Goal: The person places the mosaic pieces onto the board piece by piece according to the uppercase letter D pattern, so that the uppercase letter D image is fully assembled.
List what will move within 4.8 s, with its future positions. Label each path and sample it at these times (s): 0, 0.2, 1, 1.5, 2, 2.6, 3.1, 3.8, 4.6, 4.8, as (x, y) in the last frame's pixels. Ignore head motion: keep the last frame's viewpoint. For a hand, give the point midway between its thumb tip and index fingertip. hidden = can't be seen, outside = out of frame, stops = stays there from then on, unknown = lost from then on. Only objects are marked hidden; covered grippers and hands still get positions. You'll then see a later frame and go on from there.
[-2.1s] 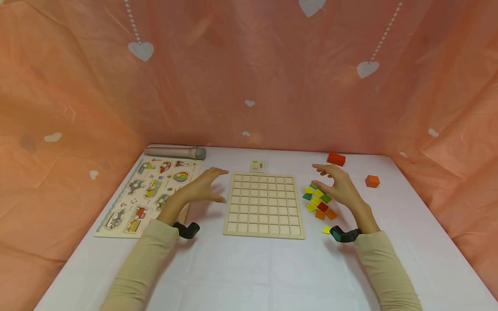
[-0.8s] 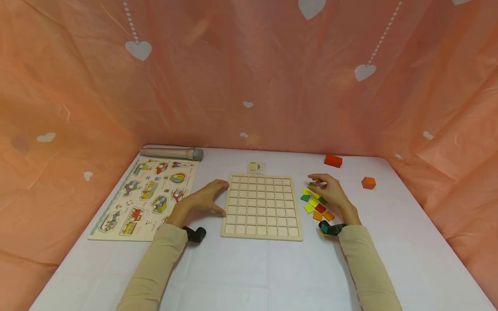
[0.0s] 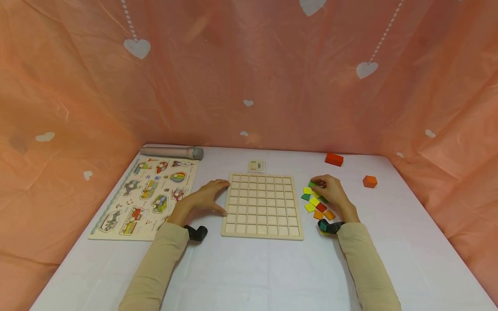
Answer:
light green square tile: (312, 185) (311, 183) (264, 177) (246, 183) stops
light green square tile: (324, 200) (324, 200) (324, 200) (324, 200) (324, 200) (324, 200) (324, 199) (324, 199) (322, 194) (313, 187)
right hand: (309, 184) (308, 182) (260, 177) (242, 184) (239, 186) (247, 182) (288, 176) (321, 192) (319, 194) (309, 188)

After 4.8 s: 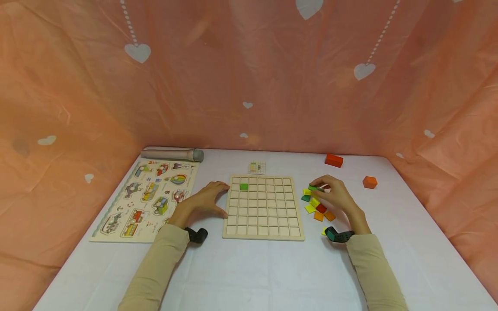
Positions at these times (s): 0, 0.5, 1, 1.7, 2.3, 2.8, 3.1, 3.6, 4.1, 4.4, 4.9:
light green square tile: (313, 188) (279, 181) (261, 182) (253, 187) stops
right hand: (309, 189) (276, 182) (257, 184) (249, 189) (250, 186) (279, 179) (297, 183) (305, 192) (304, 191) (304, 193) (298, 186)

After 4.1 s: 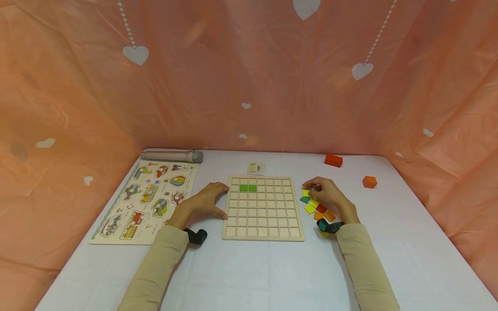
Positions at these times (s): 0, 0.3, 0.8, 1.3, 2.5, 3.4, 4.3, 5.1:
yellow quarter-circle tile: (306, 193) (306, 193) (302, 185) (273, 183) (261, 188) stops
right hand: (303, 191) (304, 193) (298, 186) (269, 184) (258, 190) (304, 179) (322, 192) (320, 192)

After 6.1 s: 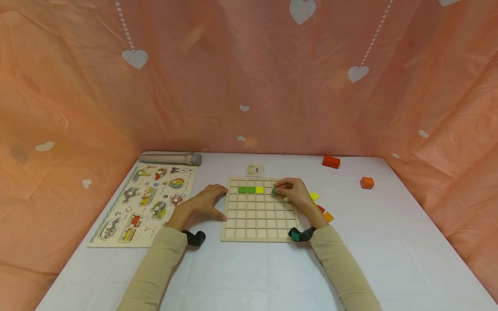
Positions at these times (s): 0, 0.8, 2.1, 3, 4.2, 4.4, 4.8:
red square tile: (321, 209) (321, 209) (321, 209) (323, 205) (269, 206) stops
right hand: (271, 188) (263, 195) (313, 203) (318, 206) (266, 208) stops

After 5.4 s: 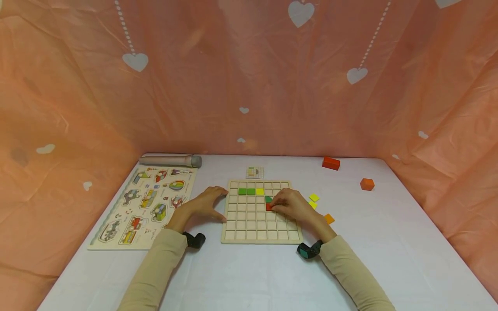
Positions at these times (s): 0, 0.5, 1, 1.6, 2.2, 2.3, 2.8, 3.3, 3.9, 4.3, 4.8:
dark green quarter-circle tile: (302, 203) (302, 203) (302, 203) (302, 203) (294, 203) (289, 206) (272, 218) (272, 220) (270, 216) stops
right hand: (269, 208) (293, 198) (304, 201) (297, 203) (290, 204) (285, 207) (269, 218) (270, 221) (268, 217) (272, 208) (300, 194)

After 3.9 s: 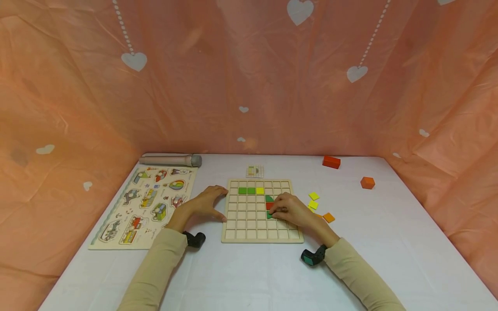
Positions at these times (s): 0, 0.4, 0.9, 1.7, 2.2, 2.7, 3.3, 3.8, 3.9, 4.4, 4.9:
yellow quarter-circle tile: (326, 233) (326, 233) (326, 233) (326, 233) (325, 233) (324, 232) (313, 222) (276, 219) (270, 221) (261, 224) (260, 224)
right hand: (268, 216) (272, 207) (300, 193) (318, 209) (321, 230) (321, 233) (308, 220) (274, 216) (268, 218) (259, 223) (258, 225)

